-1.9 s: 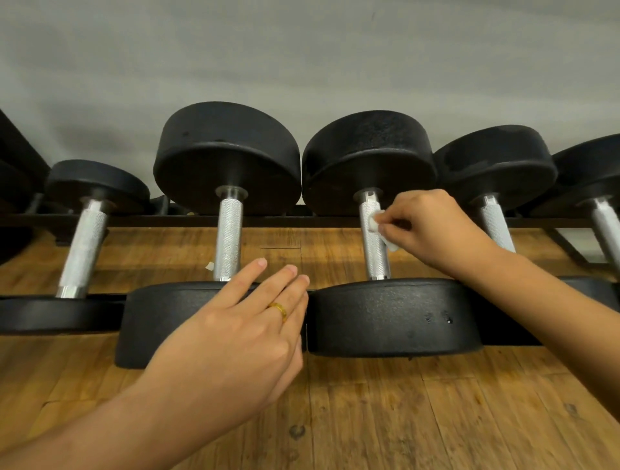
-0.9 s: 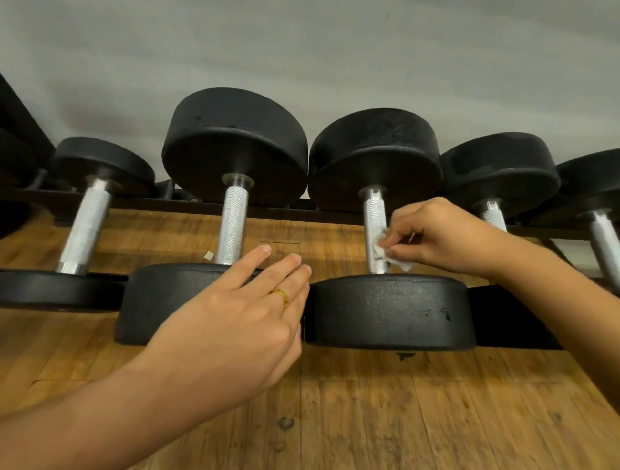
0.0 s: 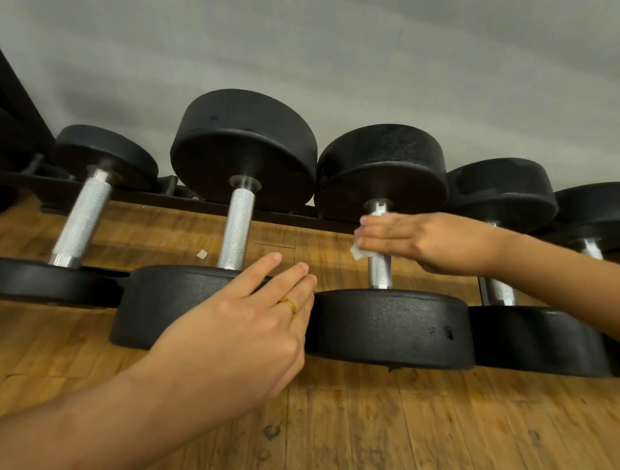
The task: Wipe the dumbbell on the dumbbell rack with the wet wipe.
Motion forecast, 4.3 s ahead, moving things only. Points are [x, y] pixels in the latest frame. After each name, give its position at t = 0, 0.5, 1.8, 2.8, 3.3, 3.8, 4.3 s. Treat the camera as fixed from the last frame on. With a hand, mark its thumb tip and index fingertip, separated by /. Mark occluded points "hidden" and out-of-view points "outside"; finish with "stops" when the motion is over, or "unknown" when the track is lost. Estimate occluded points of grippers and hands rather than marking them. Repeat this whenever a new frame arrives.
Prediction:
small white wet wipe: [360, 250] [364, 258] [359, 240] [364, 217] [508, 290] [471, 310] [477, 306]
left hand: [299, 327]/[294, 285] [298, 326]/[295, 282] [297, 326]/[296, 278] [294, 340]/[294, 292] [293, 338]/[296, 322] [286, 344]/[305, 311] [284, 347]/[307, 316]
right hand: [409, 245]/[358, 236] [415, 263]/[364, 255] [417, 251]/[357, 245] [378, 219]/[362, 211] [527, 301]/[509, 280] [488, 322]/[475, 305] [477, 321]/[472, 307]

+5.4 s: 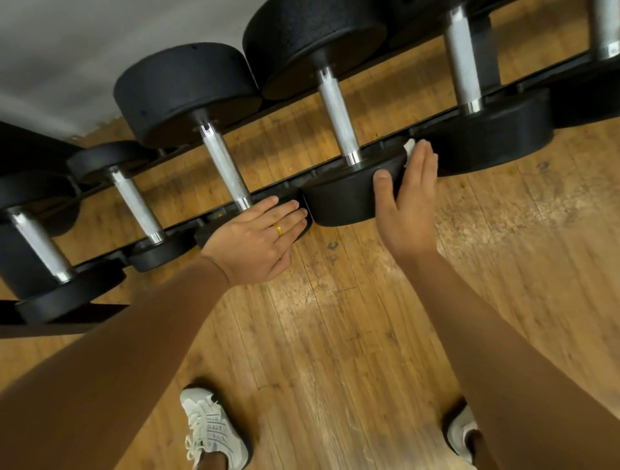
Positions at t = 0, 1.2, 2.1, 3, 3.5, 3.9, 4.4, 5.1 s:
small white wet wipe: [410, 147] [342, 200] [316, 200] [359, 193] [370, 167] [276, 131] [233, 58] [212, 64]
left hand: [291, 240]/[296, 210] [283, 244]/[288, 207] [282, 244]/[286, 210] [279, 242]/[285, 209] [282, 245]/[289, 214] [218, 228]/[219, 189] [143, 187]/[90, 141] [151, 189]/[93, 147]
right hand: [384, 169]/[425, 144] [361, 236]/[343, 187] [328, 250]/[297, 213] [369, 222]/[371, 181] [387, 184]/[381, 161] [297, 141]/[286, 122] [236, 63]/[239, 48] [211, 78]/[220, 46]

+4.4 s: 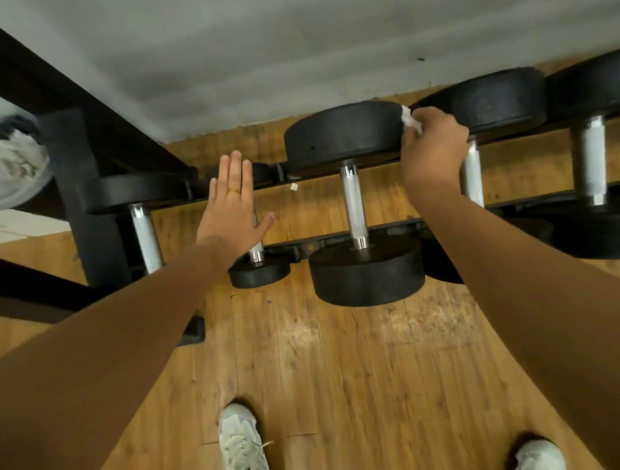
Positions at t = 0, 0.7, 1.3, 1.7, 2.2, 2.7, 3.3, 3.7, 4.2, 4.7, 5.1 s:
small white wet wipe: [410, 119] [398, 121] [391, 122] [381, 118] [382, 138] [353, 145] [370, 128] [347, 128] [322, 143] [293, 156] [286, 141]
right hand: [416, 125]/[415, 112] [399, 133]/[406, 108] [385, 140]/[392, 104] [376, 135]/[372, 112] [370, 164]/[377, 130] [351, 191]/[357, 129] [354, 162]/[373, 101] [343, 169]/[354, 101] [318, 191]/[322, 127] [315, 189]/[292, 152] [304, 194]/[280, 159]

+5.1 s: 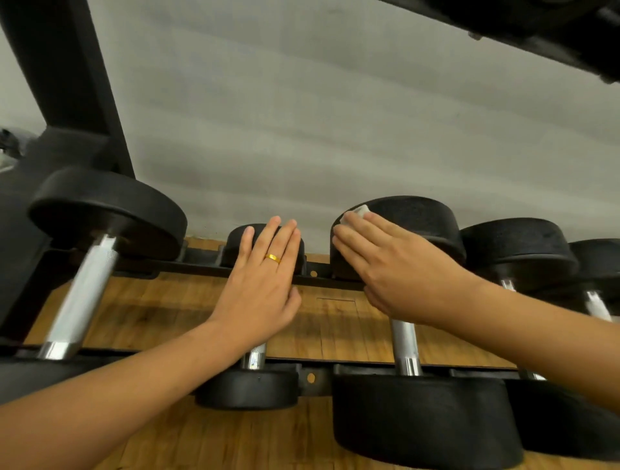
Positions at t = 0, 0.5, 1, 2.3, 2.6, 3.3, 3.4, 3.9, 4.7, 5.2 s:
small white wet wipe: [358, 211] [341, 223] [338, 222] [440, 298] [416, 297] [419, 299] [417, 298] [414, 300] [418, 317] [433, 357]
right hand: [359, 277]/[340, 232] [331, 285]/[312, 239] [320, 284]/[311, 232] [440, 296]/[432, 289] [407, 285]/[399, 281] [408, 294]/[401, 283] [409, 293]/[402, 282] [406, 295]/[398, 285] [409, 312]/[404, 301] [420, 353]/[414, 346]

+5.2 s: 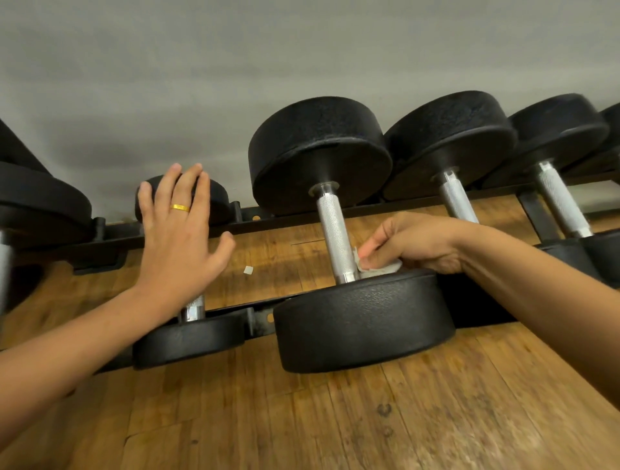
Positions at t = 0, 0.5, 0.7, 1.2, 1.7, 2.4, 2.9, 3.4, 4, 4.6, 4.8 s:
small white wet wipe: [374, 266] [348, 201] [345, 211] [347, 210] [364, 255] [337, 203] [332, 192] [330, 194] [342, 241] [338, 220] [341, 239]
left hand: [227, 228]/[201, 175] [225, 227]/[200, 174] [225, 227]/[200, 174] [225, 228]/[199, 173] [227, 227]/[200, 173] [232, 228]/[200, 175] [227, 215]/[199, 174] [215, 212]/[199, 174] [215, 212]/[199, 176] [229, 242]/[235, 201] [232, 356]/[248, 323]
right hand: [361, 266]/[354, 261] [341, 196]/[338, 193] [336, 202]/[335, 199] [339, 204]/[338, 202] [349, 253]/[351, 247] [334, 200]/[333, 194] [331, 183]/[329, 174] [330, 193]/[327, 184] [342, 247]/[338, 242] [337, 221]/[330, 212] [339, 242]/[333, 236]

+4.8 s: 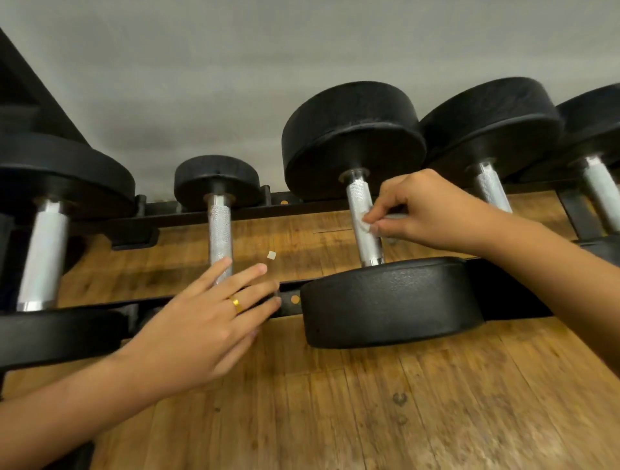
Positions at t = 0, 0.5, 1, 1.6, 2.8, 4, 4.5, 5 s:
small white wet wipe: [369, 226] [361, 189] [371, 257] [352, 207] [350, 250] [340, 208] [337, 209] [334, 210]
right hand: [368, 228]/[362, 222] [361, 188]/[356, 182] [376, 263]/[366, 258] [388, 223]/[354, 210] [384, 260]/[349, 263] [373, 225]/[329, 236] unknown

